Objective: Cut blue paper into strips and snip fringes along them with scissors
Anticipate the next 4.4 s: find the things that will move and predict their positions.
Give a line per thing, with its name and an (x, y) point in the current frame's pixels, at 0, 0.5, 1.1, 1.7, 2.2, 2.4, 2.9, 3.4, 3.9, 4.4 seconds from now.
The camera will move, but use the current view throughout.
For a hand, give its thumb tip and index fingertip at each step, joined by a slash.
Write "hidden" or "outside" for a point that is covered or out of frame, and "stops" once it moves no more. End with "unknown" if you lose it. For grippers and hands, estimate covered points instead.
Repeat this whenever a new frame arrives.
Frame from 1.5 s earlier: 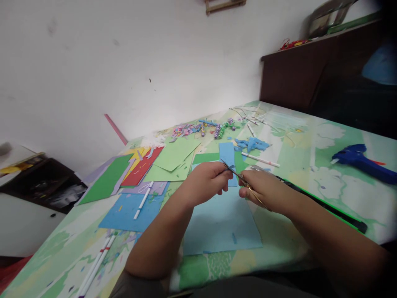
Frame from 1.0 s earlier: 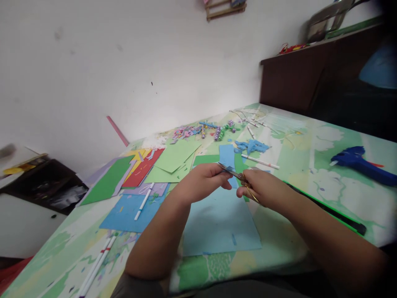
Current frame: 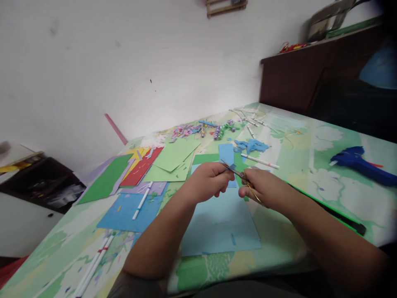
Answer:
gold-handled scissors: (242, 176) (242, 177) (244, 177) (245, 179) (247, 181) (248, 182) (245, 182) stops
right hand: (235, 191)/(246, 188) (236, 192)/(246, 186) (232, 196)/(246, 181) (236, 200)/(237, 178) (238, 203)/(234, 172) (239, 205)/(237, 183) (234, 200)/(244, 189) (234, 195)/(247, 186) (235, 199)/(239, 178) (236, 199)/(244, 190)

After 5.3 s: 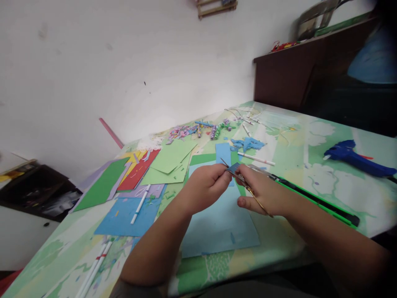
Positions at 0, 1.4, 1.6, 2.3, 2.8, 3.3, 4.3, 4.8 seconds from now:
gold-handled scissors: (241, 180) (241, 179) (242, 180) (242, 179) (243, 179) (246, 169) (252, 164) (247, 170)
fringed blue paper strip: (233, 168) (234, 167) (235, 168) (235, 167) (235, 163) (228, 160) stops
left hand: (229, 174)/(228, 185) (230, 173)/(230, 183) (231, 175)/(231, 185) (231, 174)/(231, 184) (232, 171)/(234, 183) (227, 166)/(229, 177) (225, 165)/(227, 175) (225, 163)/(230, 169)
right hand: (233, 203)/(235, 183) (234, 201)/(241, 186) (235, 202)/(238, 185) (233, 200)/(242, 187) (243, 197)/(236, 186) (253, 171)/(234, 178) (253, 159)/(243, 172) (234, 179)/(238, 177)

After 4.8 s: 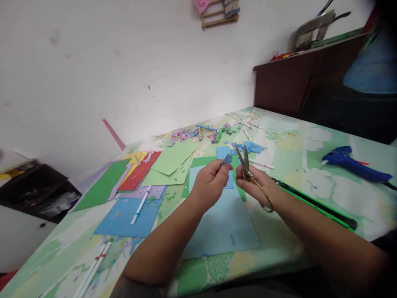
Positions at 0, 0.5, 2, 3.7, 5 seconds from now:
gold-handled scissors: (247, 172) (243, 173) (241, 178) (240, 180) (243, 170)
right hand: (235, 181)/(238, 179) (232, 178)/(233, 179) (232, 188)/(237, 179) (232, 184)/(239, 186) (233, 179)/(246, 174)

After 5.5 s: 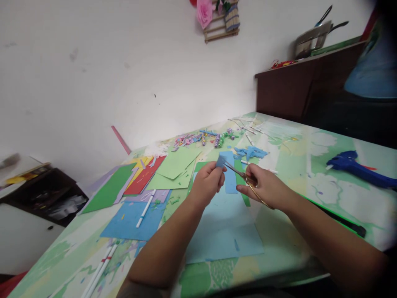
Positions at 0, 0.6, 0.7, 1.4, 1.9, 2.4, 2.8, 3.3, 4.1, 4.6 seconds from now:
fringed blue paper strip: (221, 162) (230, 168) stops
left hand: (220, 168)/(224, 172) (227, 176)/(231, 182) (227, 176)/(231, 182) (227, 175)/(231, 181) (229, 176)/(232, 183) (231, 175)/(233, 182) (231, 172)/(232, 182) (232, 173)/(232, 185) (231, 178)/(233, 187) (232, 173)/(233, 178)
right hand: (237, 187)/(252, 181) (236, 193)/(250, 185) (236, 194)/(250, 185) (236, 196)/(253, 185) (236, 199)/(251, 184) (237, 195)/(254, 183) stops

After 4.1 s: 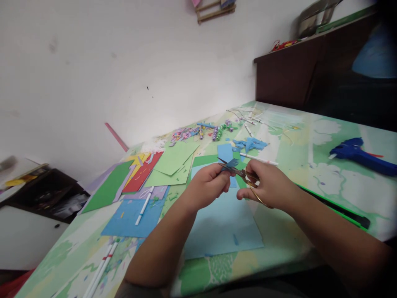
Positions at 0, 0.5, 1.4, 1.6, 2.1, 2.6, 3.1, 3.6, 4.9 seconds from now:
fringed blue paper strip: (231, 164) (230, 162) (232, 161) (231, 159) (231, 161) (233, 163) (232, 159) (232, 161) (239, 167)
left hand: (228, 173)/(230, 182) (229, 168)/(230, 173) (230, 172)/(230, 179) (227, 170)/(230, 178) (227, 171)/(229, 179) (227, 174)/(228, 181) (227, 170)/(228, 178) (230, 171)/(227, 183) (234, 177)/(235, 184)
right hand: (233, 193)/(253, 179) (236, 192)/(250, 179) (235, 191)/(254, 178) (235, 191)/(253, 180) (234, 195)/(250, 183) (232, 194)/(249, 184) (230, 187)/(241, 185) (236, 190)/(244, 186) (237, 195)/(245, 190)

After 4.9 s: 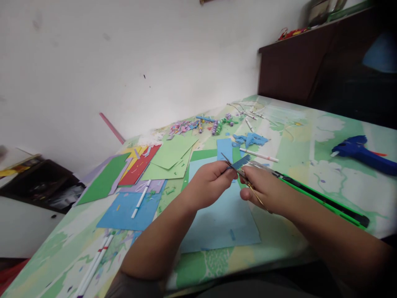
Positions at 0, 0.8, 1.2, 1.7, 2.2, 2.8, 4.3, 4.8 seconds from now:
left hand: (234, 172)/(234, 180) (232, 169)/(230, 181) (232, 170)/(232, 180) (229, 170)/(229, 182) (232, 172)/(231, 185) (233, 173)/(235, 181) (232, 175)/(231, 188) (232, 176)/(233, 186)
right hand: (236, 191)/(245, 186) (234, 190)/(241, 186) (231, 189)/(246, 185) (233, 192)/(242, 184) (231, 190)/(243, 186) (231, 189)/(242, 183) (239, 197)/(238, 191) (232, 193)/(242, 190)

